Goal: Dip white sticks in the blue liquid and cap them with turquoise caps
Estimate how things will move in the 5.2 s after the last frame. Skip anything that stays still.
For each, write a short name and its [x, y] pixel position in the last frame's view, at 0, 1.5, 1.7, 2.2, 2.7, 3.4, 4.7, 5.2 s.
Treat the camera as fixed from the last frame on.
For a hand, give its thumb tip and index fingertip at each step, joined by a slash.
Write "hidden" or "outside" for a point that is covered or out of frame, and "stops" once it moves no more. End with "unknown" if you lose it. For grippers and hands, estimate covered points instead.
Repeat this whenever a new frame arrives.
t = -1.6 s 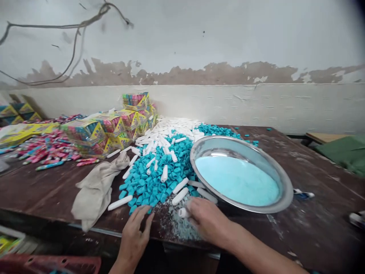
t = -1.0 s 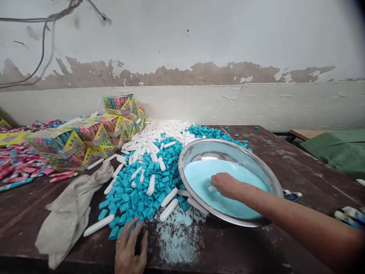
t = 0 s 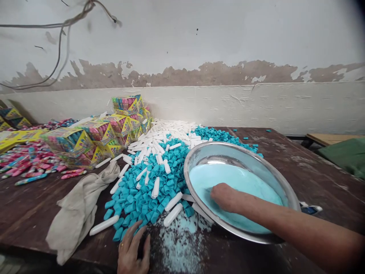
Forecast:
white plastic stick: hidden [239, 203] [245, 218] [218, 201] [194, 198] [174, 221] [140, 236] [140, 236]
left hand: [147, 237]/[147, 227] [167, 236]/[170, 227] [167, 240]/[171, 231] [197, 244]/[196, 219] [192, 208]/[196, 200] [179, 234]/[180, 218] [142, 240]/[145, 237] [143, 241]/[146, 234]
right hand: [221, 200]/[217, 206] [240, 203]/[236, 201] [249, 214]/[244, 213] [222, 199]/[221, 201] [194, 199]/[196, 198] [173, 226]/[174, 222] [178, 200]/[176, 200] [163, 208]/[162, 204]

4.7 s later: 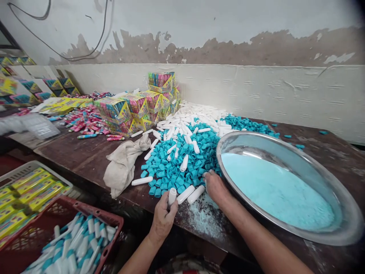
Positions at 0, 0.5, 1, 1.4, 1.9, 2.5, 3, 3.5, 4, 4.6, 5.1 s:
white plastic stick: [172, 197] [173, 197] [180, 202] [182, 206] [191, 221] [194, 220] [164, 203] [169, 195] [176, 207] [184, 217] [170, 225]
turquoise cap: hidden hidden [188, 197] [199, 202] [201, 216] [201, 217] [170, 196] [174, 186] [183, 201] [191, 212] [179, 220]
turquoise cap: hidden hidden hidden hidden hidden hidden hidden [185, 185] [198, 201] [198, 210] hidden
left hand: [175, 200]/[176, 199] [176, 201]/[177, 197] [184, 207]/[187, 196] [184, 212]/[189, 209] [195, 227]/[191, 230] [190, 225]/[189, 223] [174, 204]/[170, 207] [181, 197]/[181, 196] [186, 210]/[184, 211] [188, 220]/[184, 220] [173, 228]/[169, 228]
right hand: [205, 179]/[202, 179] [191, 182]/[190, 179] [193, 200]/[189, 198] [198, 203]/[199, 205] [203, 218]/[206, 217] [202, 221]/[205, 218] [187, 187]/[187, 190] [186, 198]/[183, 195] [196, 201]/[198, 205] [198, 210]/[204, 213] [182, 222]/[185, 221]

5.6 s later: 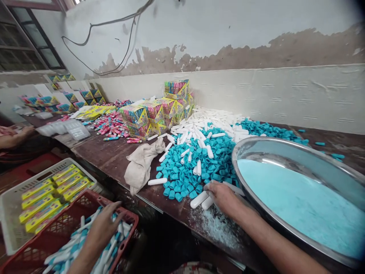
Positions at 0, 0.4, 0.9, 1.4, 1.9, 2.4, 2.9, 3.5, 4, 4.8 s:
white plastic stick: [208, 202] [208, 202] [214, 204] [295, 216] [294, 200] [294, 193] [284, 185] [280, 188] outside [227, 187]
left hand: [125, 213]/[125, 207] [196, 206]/[195, 203] [196, 199]/[196, 200] [211, 217]/[210, 209] [200, 210]/[200, 198] [199, 209]/[199, 198] [199, 208]/[199, 198] [198, 209]/[199, 199] [280, 200]/[283, 188] [211, 190]/[212, 188]

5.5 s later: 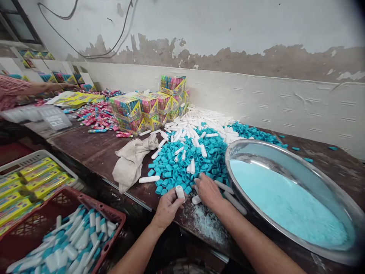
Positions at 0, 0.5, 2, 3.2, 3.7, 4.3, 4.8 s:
white plastic stick: [180, 193] [181, 193] [166, 189] [166, 189] [168, 189] stops
left hand: [184, 198]/[186, 196] [184, 198]/[187, 190] [171, 190]/[173, 188] [172, 191]/[174, 188] [173, 191]/[175, 190] stops
right hand: [195, 185]/[196, 186] [193, 192]/[190, 189] [199, 187]/[194, 188] [193, 182]/[189, 176] unknown

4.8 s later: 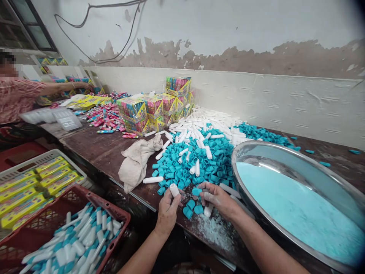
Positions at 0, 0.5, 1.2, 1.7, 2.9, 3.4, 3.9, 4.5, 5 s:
white plastic stick: [175, 192] [175, 192] [175, 192] [174, 191] [191, 203] [195, 209] [200, 203] [193, 194] [150, 220]
turquoise cap: hidden hidden hidden hidden [199, 195] [205, 204] [209, 202] [201, 192] [157, 211]
left hand: [180, 194]/[182, 193] [180, 195]/[182, 193] [180, 194]/[182, 193] [179, 194]/[182, 192] [192, 210]/[193, 213] [194, 214]/[194, 218] [207, 211]/[197, 206] [196, 200]/[189, 198] [161, 222]/[153, 228]
right hand: [200, 193]/[197, 191] [194, 205]/[193, 203] [194, 195]/[190, 191] [198, 184]/[198, 187] [202, 196]/[203, 197] [206, 206]/[210, 205] [212, 204]/[214, 208] [204, 196]/[202, 198] [192, 217]/[184, 218]

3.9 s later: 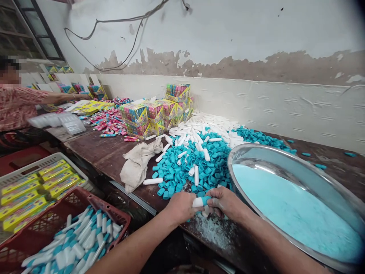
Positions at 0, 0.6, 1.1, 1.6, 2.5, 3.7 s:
white plastic stick: [197, 202] [191, 194] [150, 219] [172, 227] [149, 239] hidden
white plastic stick: [153, 181] [153, 181] [153, 181] [153, 181] [153, 181] [214, 214]
turquoise cap: [206, 201] [198, 192] [156, 210] [181, 222] [158, 232] hidden
left hand: [204, 210]/[195, 206] [194, 200]/[187, 199] [160, 220]/[152, 227] [180, 233]/[172, 233] [153, 242]/[148, 243] [214, 221]/[215, 213]
right hand: [208, 202]/[210, 207] [201, 195]/[199, 198] [189, 216]/[182, 218] [188, 211]/[193, 215] [170, 234]/[169, 228] [244, 228]/[231, 215]

